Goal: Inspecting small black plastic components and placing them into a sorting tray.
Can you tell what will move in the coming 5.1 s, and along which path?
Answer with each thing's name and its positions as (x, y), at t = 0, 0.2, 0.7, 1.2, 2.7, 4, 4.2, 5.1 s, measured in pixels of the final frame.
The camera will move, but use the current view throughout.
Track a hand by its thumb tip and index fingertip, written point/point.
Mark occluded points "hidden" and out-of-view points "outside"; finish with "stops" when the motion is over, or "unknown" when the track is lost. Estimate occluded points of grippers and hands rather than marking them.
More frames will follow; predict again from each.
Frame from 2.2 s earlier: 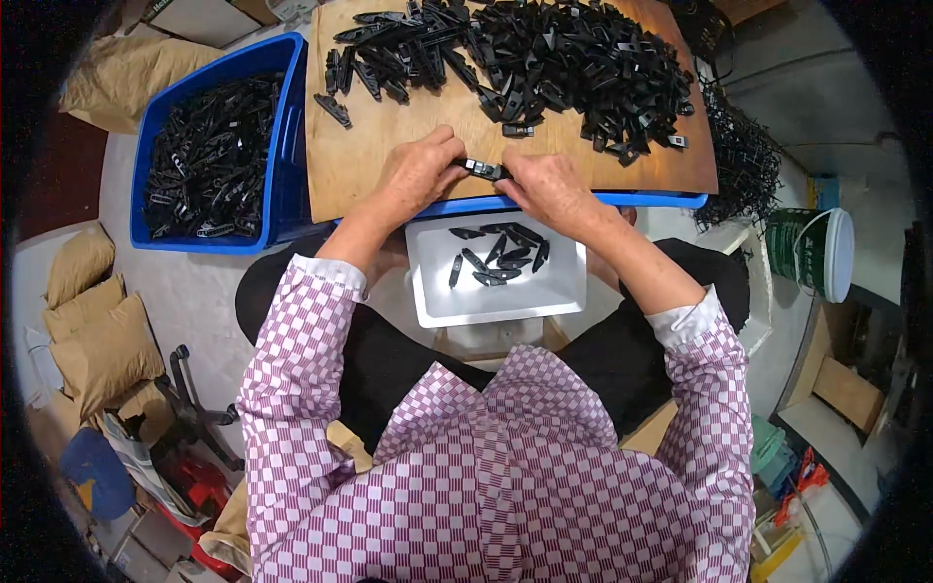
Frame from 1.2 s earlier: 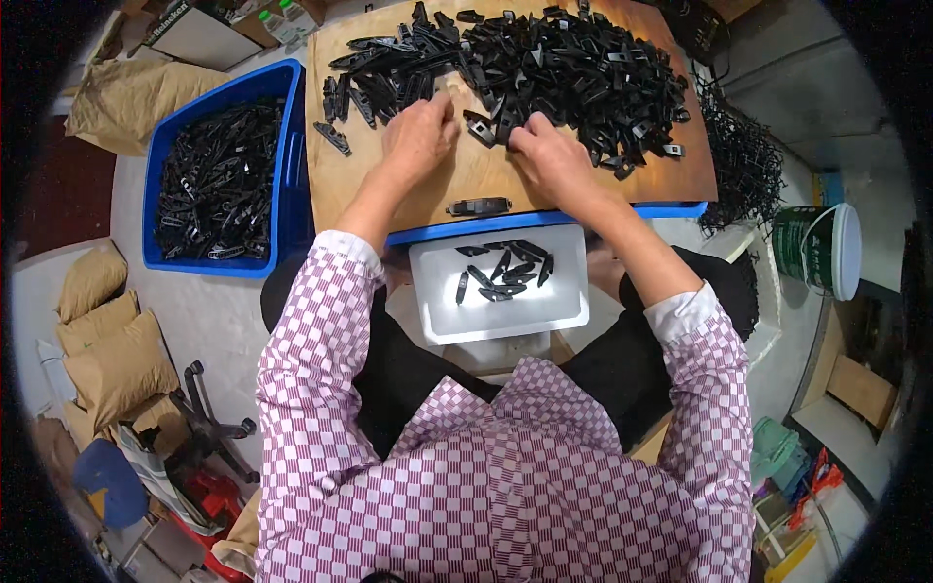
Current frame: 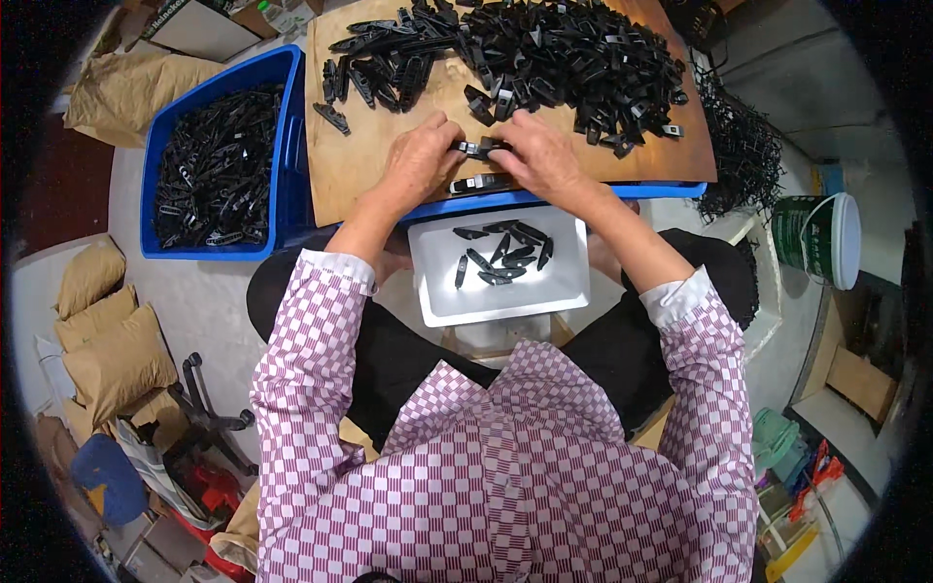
black plastic clip: hidden hidden hidden hidden hidden (453, 126) (464, 135) (478, 142)
left hand: (458, 153)/(456, 140) (462, 154)/(457, 142) (459, 161)/(457, 150) (426, 92)/(399, 79) (458, 171)/(451, 163) (435, 147)/(443, 138) (444, 158)/(456, 146) (458, 159)/(463, 142)
right hand: (498, 152)/(506, 142) (502, 159)/(510, 149) (479, 155)/(492, 145) (469, 128)/(490, 113) (504, 165)/(510, 151) (532, 116)/(534, 102) (518, 122)/(529, 110) (539, 99)/(538, 79)

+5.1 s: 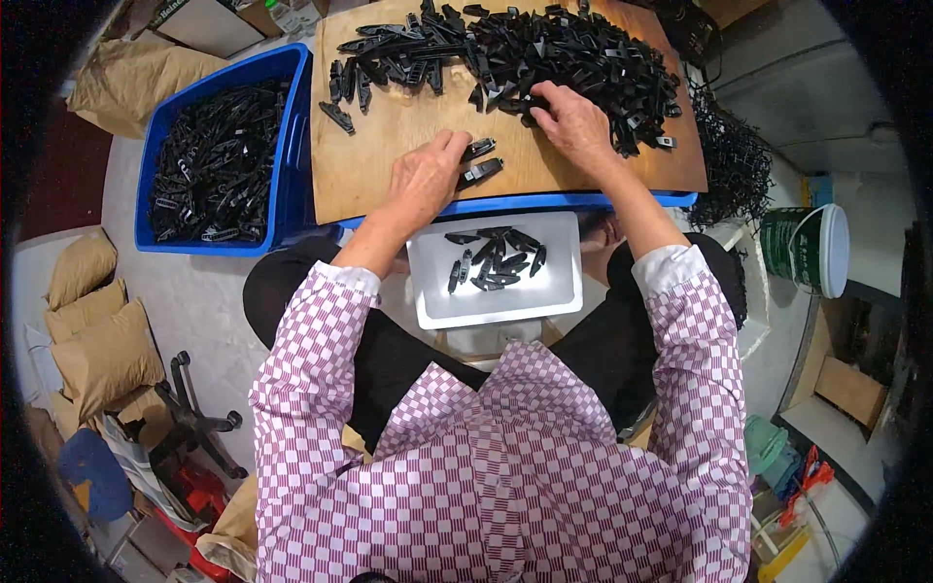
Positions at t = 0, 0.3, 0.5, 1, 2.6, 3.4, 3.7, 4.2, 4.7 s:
black plastic clip: (480, 172) (480, 172) (480, 172) (480, 172) (485, 236) hidden hidden hidden hidden
black plastic clip: (477, 149) (478, 150) (480, 151) (483, 156) (500, 199) hidden hidden hidden hidden
black plastic clip: hidden hidden hidden hidden hidden (422, 77) (449, 139) (474, 148) (480, 156)
small black plastic cap: hidden hidden hidden hidden hidden (512, 126) (509, 138) (532, 124) (500, 147)
left hand: (456, 164)/(462, 148) (450, 167)/(453, 150) (454, 166)/(454, 151) (457, 170)/(456, 156) (476, 202)/(475, 190) (420, 90)/(408, 85) (446, 149)/(438, 145) (453, 153)/(457, 129) (461, 162)/(459, 150)
right hand: (537, 109)/(537, 89) (536, 112)/(541, 95) (538, 113)/(550, 100) (531, 134)/(539, 117) (521, 131)/(526, 125) (511, 134)/(512, 121) (518, 146)/(519, 138) (530, 139)/(537, 131) (506, 155)/(515, 143)

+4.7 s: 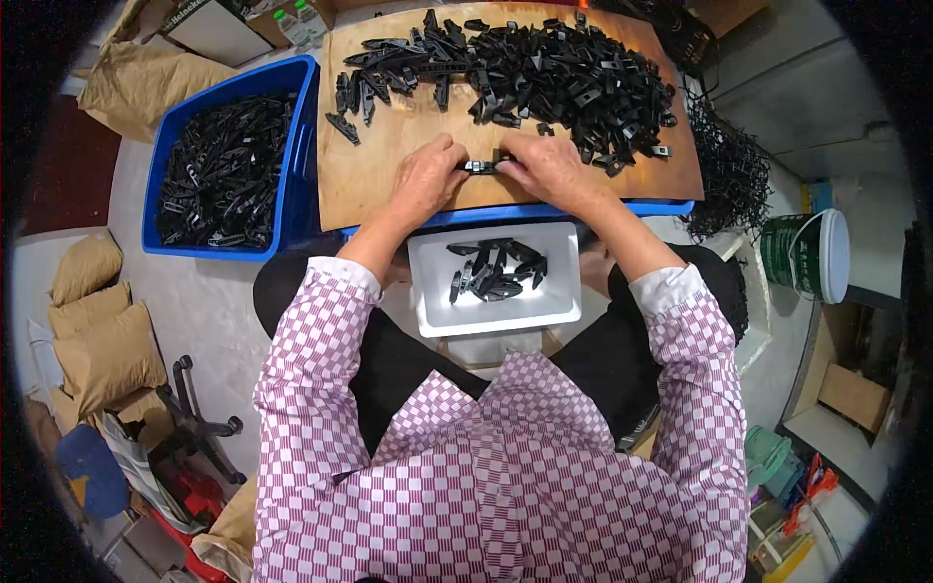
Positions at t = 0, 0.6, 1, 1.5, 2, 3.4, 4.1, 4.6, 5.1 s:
black plastic clip: (442, 92) (442, 92) (440, 95) (454, 137) (479, 161) (458, 141) (470, 167) stops
small black plastic cap: hidden (544, 139) (531, 144) (516, 149) (514, 153) hidden hidden hidden hidden
left hand: (462, 174)/(460, 162) (461, 182)/(457, 172) (430, 115)/(434, 100) (437, 141)/(453, 129) (472, 168)/(478, 157) (453, 164)/(451, 155) (446, 97)/(444, 75) (464, 138)/(454, 127) (468, 163)/(461, 152)
right hand: (506, 167)/(515, 155) (477, 183)/(486, 168) (536, 144)/(543, 136) (521, 146)/(516, 138) (520, 159)/(531, 148) (475, 165)/(486, 155) (505, 134)/(501, 120) (533, 150)/(536, 138) (511, 159)/(520, 149)

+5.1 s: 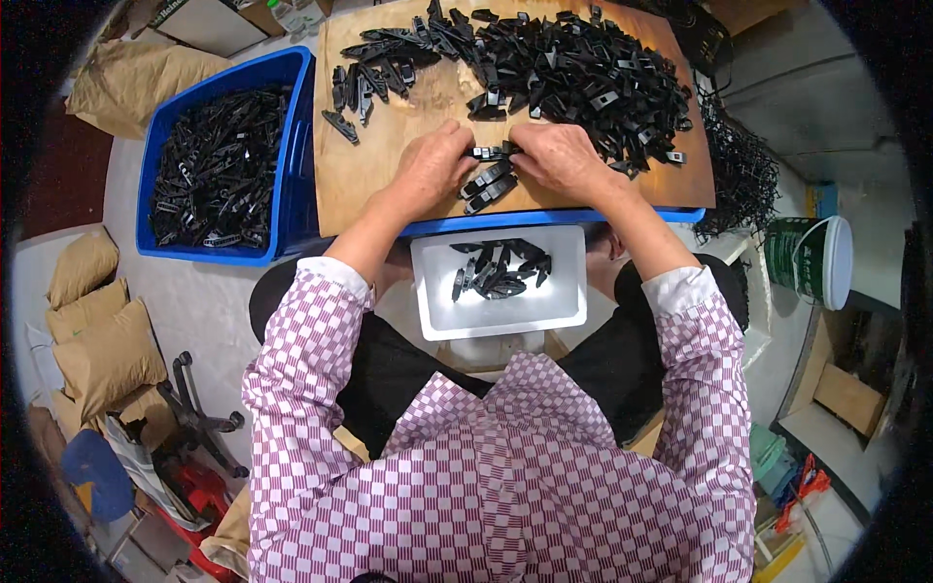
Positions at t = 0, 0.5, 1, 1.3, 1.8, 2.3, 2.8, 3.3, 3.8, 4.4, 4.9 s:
black plastic clip: (491, 194) (491, 194) (491, 194) (491, 194) (491, 194) (491, 194) (495, 224) hidden hidden hidden hidden
black plastic clip: (485, 179) (485, 179) (485, 179) (485, 179) (485, 179) (485, 179) (497, 217) hidden hidden hidden hidden
black plastic clip: (488, 153) (485, 153) (486, 137) (488, 140) (491, 140) (492, 142) (474, 176) (496, 281) hidden hidden hidden
left hand: (472, 161)/(466, 149) (471, 163)/(463, 154) (470, 146)/(466, 136) (475, 146)/(471, 136) (478, 147)/(474, 139) (478, 148)/(475, 139) (461, 183)/(460, 170) (483, 304)/(485, 283) (509, 251)/(510, 230) (488, 133)/(485, 110) (354, 117)/(342, 121)
right hand: (517, 157)/(527, 147) (510, 153)/(514, 146) (508, 139)/(512, 126) (512, 144)/(520, 132) (510, 146)/(521, 135) (507, 148)/(515, 132) (477, 185)/(484, 172) (507, 291)/(505, 276) (590, 186)/(600, 156) (583, 154)/(585, 132) (573, 148)/(572, 131)

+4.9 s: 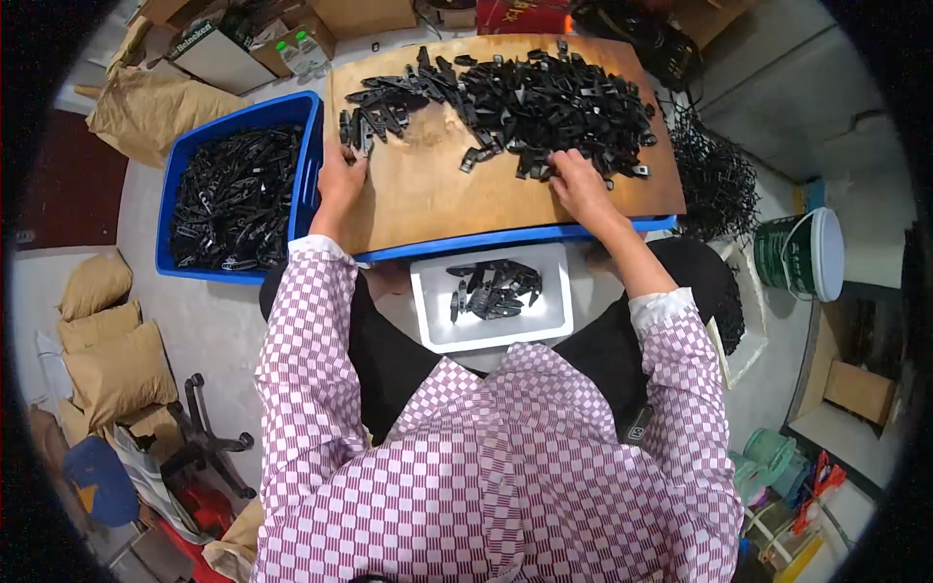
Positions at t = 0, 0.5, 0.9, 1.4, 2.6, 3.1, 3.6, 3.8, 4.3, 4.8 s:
black plastic clip: (348, 154) (433, 199) (431, 199) (478, 201) (477, 203) (465, 204) hidden hidden hidden hidden
black plastic clip: hidden hidden hidden hidden hidden hidden (374, 143) (386, 151) (481, 194) (494, 188)
left hand: (361, 156)/(350, 160) (431, 199)/(422, 196) (413, 196)/(411, 180) (466, 206)/(465, 188) (459, 208)/(458, 198) (462, 212)/(457, 200) (387, 151)/(373, 140) (395, 164)/(382, 155) (468, 205)/(469, 187) (491, 189)/(487, 183)
right hand: (556, 176)/(554, 161) (551, 187)/(550, 169) (555, 178)/(556, 166) (514, 205)/(507, 189) (499, 212)/(507, 201) (481, 207)/(486, 198) (473, 173)/(470, 163) (477, 176)/(475, 170) (504, 195)/(500, 183) (495, 197)/(499, 188)

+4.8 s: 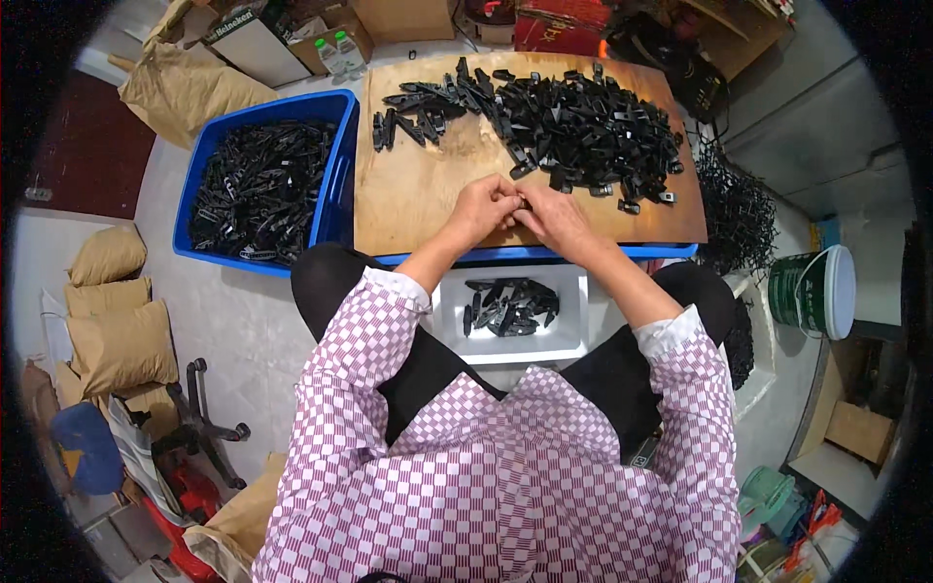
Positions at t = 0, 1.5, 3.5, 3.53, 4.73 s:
black plastic clip: (520, 201) (508, 218) stops
black plastic clip: hidden hidden (476, 182) (474, 180) (498, 201)
small black plastic cap: hidden hidden (535, 203) (536, 203) (511, 200)
left hand: (517, 202)/(514, 195) (489, 227)/(488, 216) (456, 202)/(463, 192) (455, 201)/(461, 190) (483, 209)/(478, 201)
right hand: (521, 209)/(526, 201) (529, 232)/(540, 224) (542, 208)/(541, 196) (542, 209)/(543, 197) (515, 211)/(522, 200)

